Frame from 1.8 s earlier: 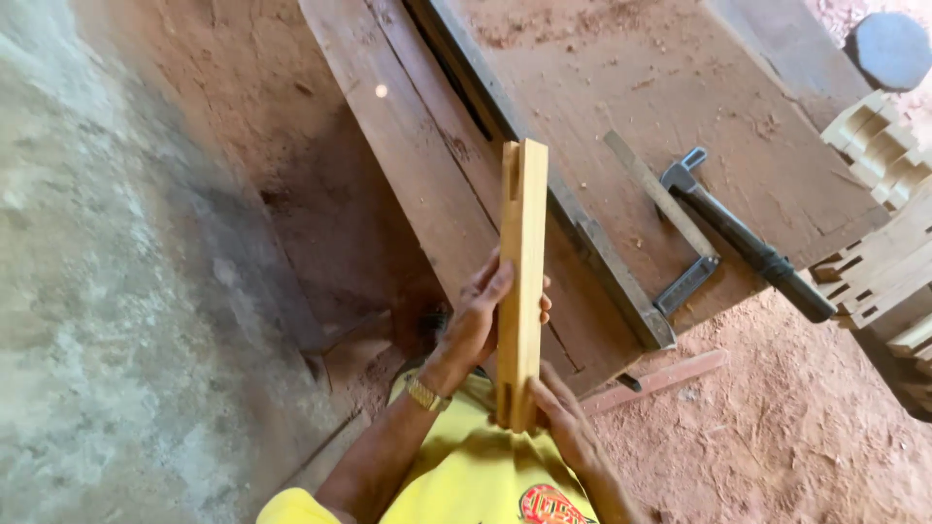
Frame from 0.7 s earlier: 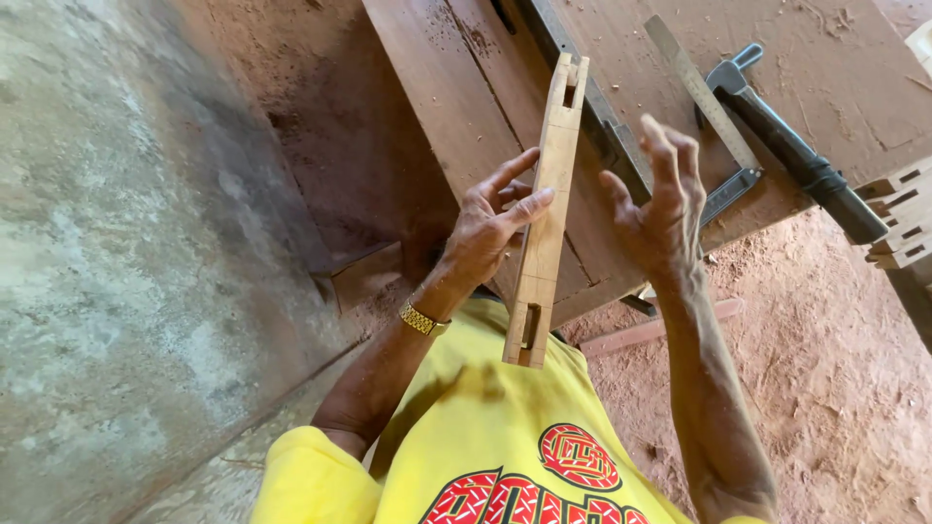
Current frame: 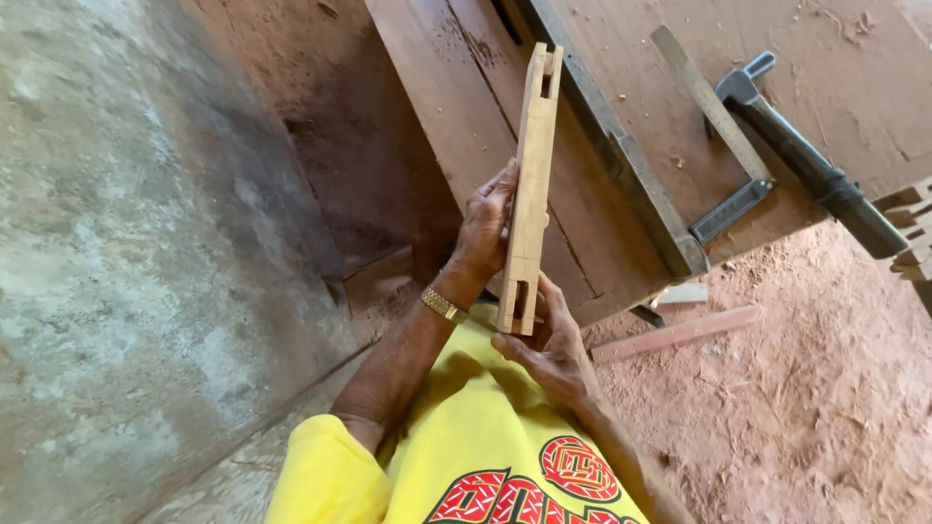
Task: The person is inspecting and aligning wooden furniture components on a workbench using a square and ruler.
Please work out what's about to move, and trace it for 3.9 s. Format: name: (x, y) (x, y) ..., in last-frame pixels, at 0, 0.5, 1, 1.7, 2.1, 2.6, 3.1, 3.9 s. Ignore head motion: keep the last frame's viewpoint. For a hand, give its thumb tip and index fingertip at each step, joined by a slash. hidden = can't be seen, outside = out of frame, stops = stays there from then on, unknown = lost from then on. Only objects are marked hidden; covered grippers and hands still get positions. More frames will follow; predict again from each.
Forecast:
mortised wooden rail: (530, 192) (528, 189) (642, 169) (604, 224) (572, 241) (578, 156) (563, 153) (546, 105)
left hand: (515, 171)/(533, 174) (509, 161)/(535, 163) (578, 215)/(593, 138) (547, 200)/(535, 185) (535, 202)/(557, 195) (584, 163)/(562, 152) (561, 160)/(537, 146) (535, 101)/(524, 87)
right hand: (496, 348)/(524, 271) (504, 347)/(529, 272) (714, 268)/(783, 180) (653, 313)/(675, 285) (588, 349)/(577, 341) (619, 259)/(632, 234) (641, 273)/(651, 218) (601, 202)/(599, 177)

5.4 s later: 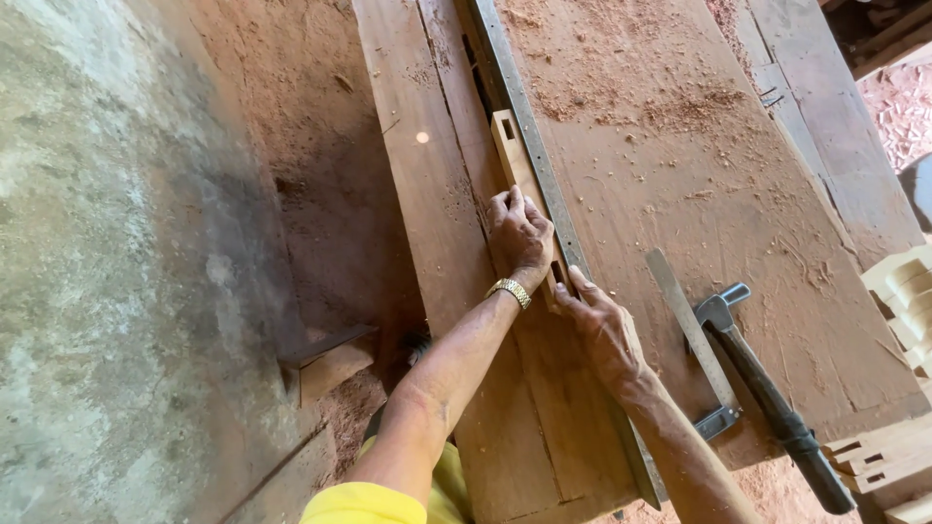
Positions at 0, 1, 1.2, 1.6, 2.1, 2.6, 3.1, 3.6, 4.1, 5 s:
mortised wooden rail: (529, 208) (517, 166) (515, 154) (521, 142) (522, 130) (521, 122) (522, 110) (516, 106) (516, 101) (514, 79)
left hand: (525, 200)/(517, 185) (513, 161)/(505, 146) (512, 153)/(504, 138) (513, 141)/(505, 127) (511, 130)/(505, 117) (507, 119)/(499, 112) (506, 113)/(498, 104) (500, 103)/(494, 95) (500, 98)/(492, 89) (491, 77)/(489, 73)
right hand: (559, 309)/(554, 285) (549, 266)/(544, 248) (545, 259)/(544, 244) (545, 238)/(541, 231) (546, 223)/(540, 220) (557, 216)/(548, 206) (558, 202)/(546, 201) (551, 191)/(541, 193) (549, 182)/(540, 187) (551, 162)/(536, 158)

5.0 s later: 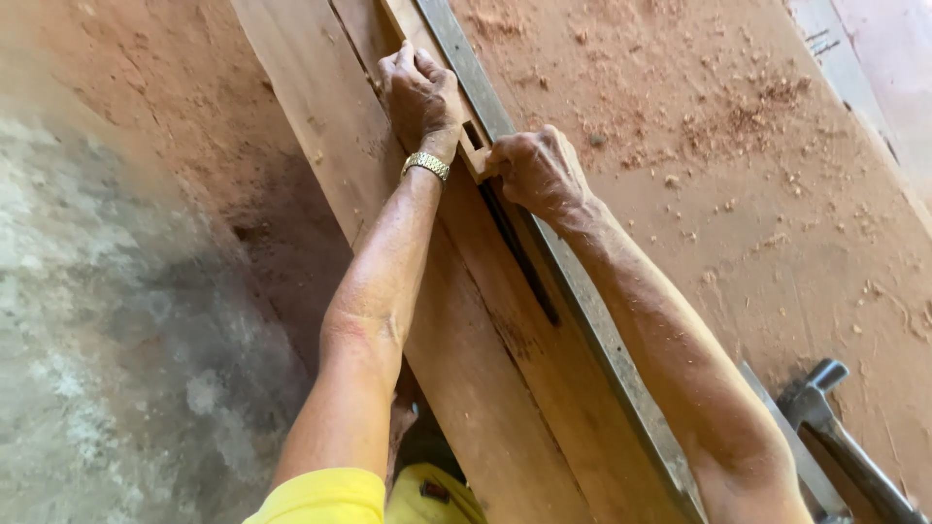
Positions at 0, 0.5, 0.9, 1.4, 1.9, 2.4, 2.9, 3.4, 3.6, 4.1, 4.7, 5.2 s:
mortised wooden rail: (433, 73) outside outside outside outside outside outside outside outside hidden hidden hidden
mortised wooden rail: hidden hidden hidden hidden (912, 406) (912, 406) (912, 406) (897, 454) outside outside outside (566, 393)
left hand: (416, 55)/(415, 48) outside outside (452, 451)/(495, 345) outside outside (833, 481)/(831, 463) (856, 493)/(834, 485) outside outside outside (580, 470)/(546, 419)
right hand: (510, 167)/(489, 168) (703, 412)/(701, 439) (672, 439)/(709, 431) outside/(621, 478) outside outside (886, 468)/(921, 447) (902, 502)/(887, 487) outside outside outside (575, 482)/(588, 464)

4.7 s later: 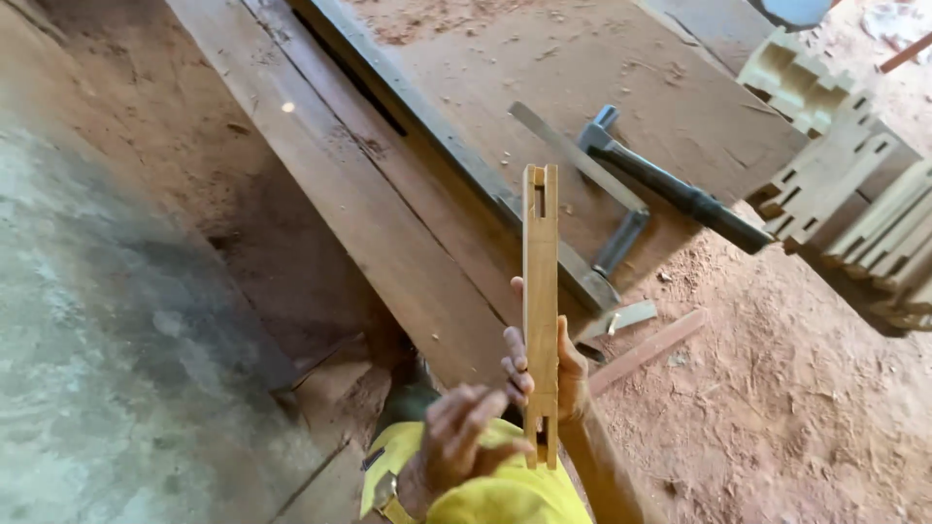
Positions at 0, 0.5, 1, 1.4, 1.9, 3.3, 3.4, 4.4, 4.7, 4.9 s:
mortised wooden rail: (540, 316) (495, 189) (491, 165) (473, 145) (470, 137) (445, 105) (445, 105) (432, 90) stops
left hand: (523, 443)/(504, 401) (500, 193)/(473, 184) (477, 141)/(463, 143) (468, 139)/(457, 135) (460, 128)/(450, 120) (437, 95)/(427, 88) (436, 95)/(426, 86) (422, 81)/(412, 72) stops
right hand: (566, 323)/(518, 281) (515, 237)/(514, 206) (585, 226)/(583, 190) (554, 197)/(543, 178) (542, 189)/(521, 178) (505, 151)/(493, 142) (503, 149)/(492, 141) (481, 131)/(478, 127) (484, 132)/(481, 131) (481, 124)/(479, 128)

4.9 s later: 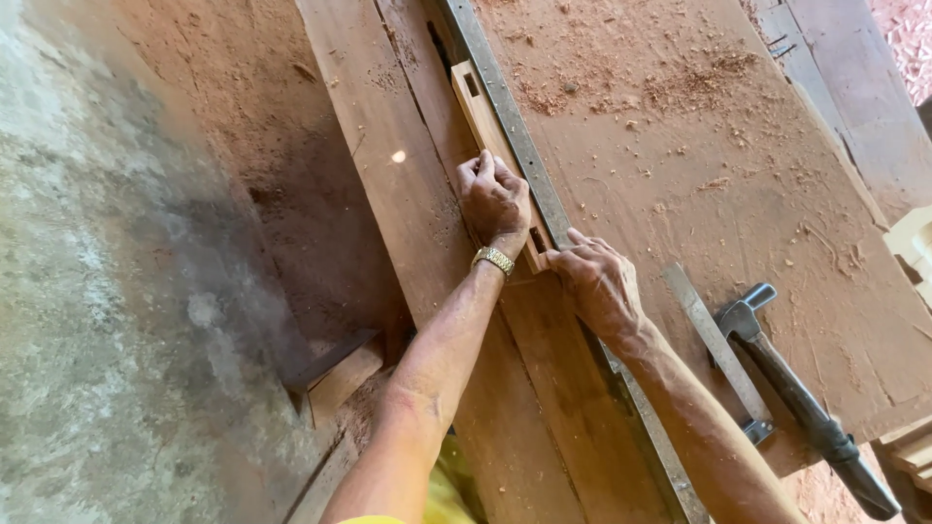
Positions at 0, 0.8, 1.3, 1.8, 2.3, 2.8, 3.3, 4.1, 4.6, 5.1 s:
mortised wooden rail: (501, 166) (488, 145) (480, 136) (479, 130) (476, 124) (467, 119) (460, 102) (429, 27) (500, 125) outside
left hand: (494, 162)/(485, 148) (482, 142)/(476, 129) (476, 128)/(478, 129) (471, 118)/(470, 116) (467, 110)/(466, 110) (459, 106)/(457, 105) (454, 90)/(451, 89) (426, 15)/(411, 21) (485, 109)/(528, 100) outside
right hand: (549, 259)/(545, 259) (542, 235)/(537, 239) (540, 220)/(535, 222) (537, 209)/(529, 214) (532, 202)/(523, 205) (524, 197)/(516, 199) (524, 185)/(513, 182) unknown

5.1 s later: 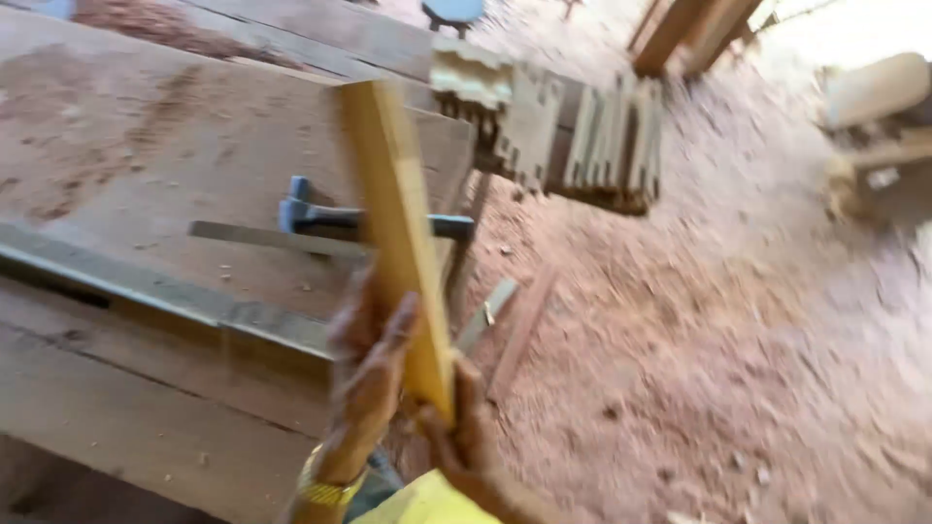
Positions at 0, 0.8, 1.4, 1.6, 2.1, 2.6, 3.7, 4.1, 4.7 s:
mortised wooden rail: (400, 255) (663, 128) (641, 130) (641, 123) (641, 123) hidden hidden hidden hidden
mortised wooden rail: hidden (553, 149) (558, 144) (581, 148) (561, 362) outside outside outside (122, 478)
left hand: (410, 314)/(393, 262) (540, 305)/(523, 299) (531, 211)/(531, 224) (556, 231)/(551, 241) (550, 500)/(498, 465) outside outside outside (192, 416)/(208, 434)
right hand: (424, 416)/(444, 361) (655, 157)/(677, 132) (616, 194)/(627, 183) (575, 208)/(584, 196) (545, 398)/(508, 350) outside (236, 465)/(247, 389) (342, 460)/(344, 408) (298, 457)/(275, 432)

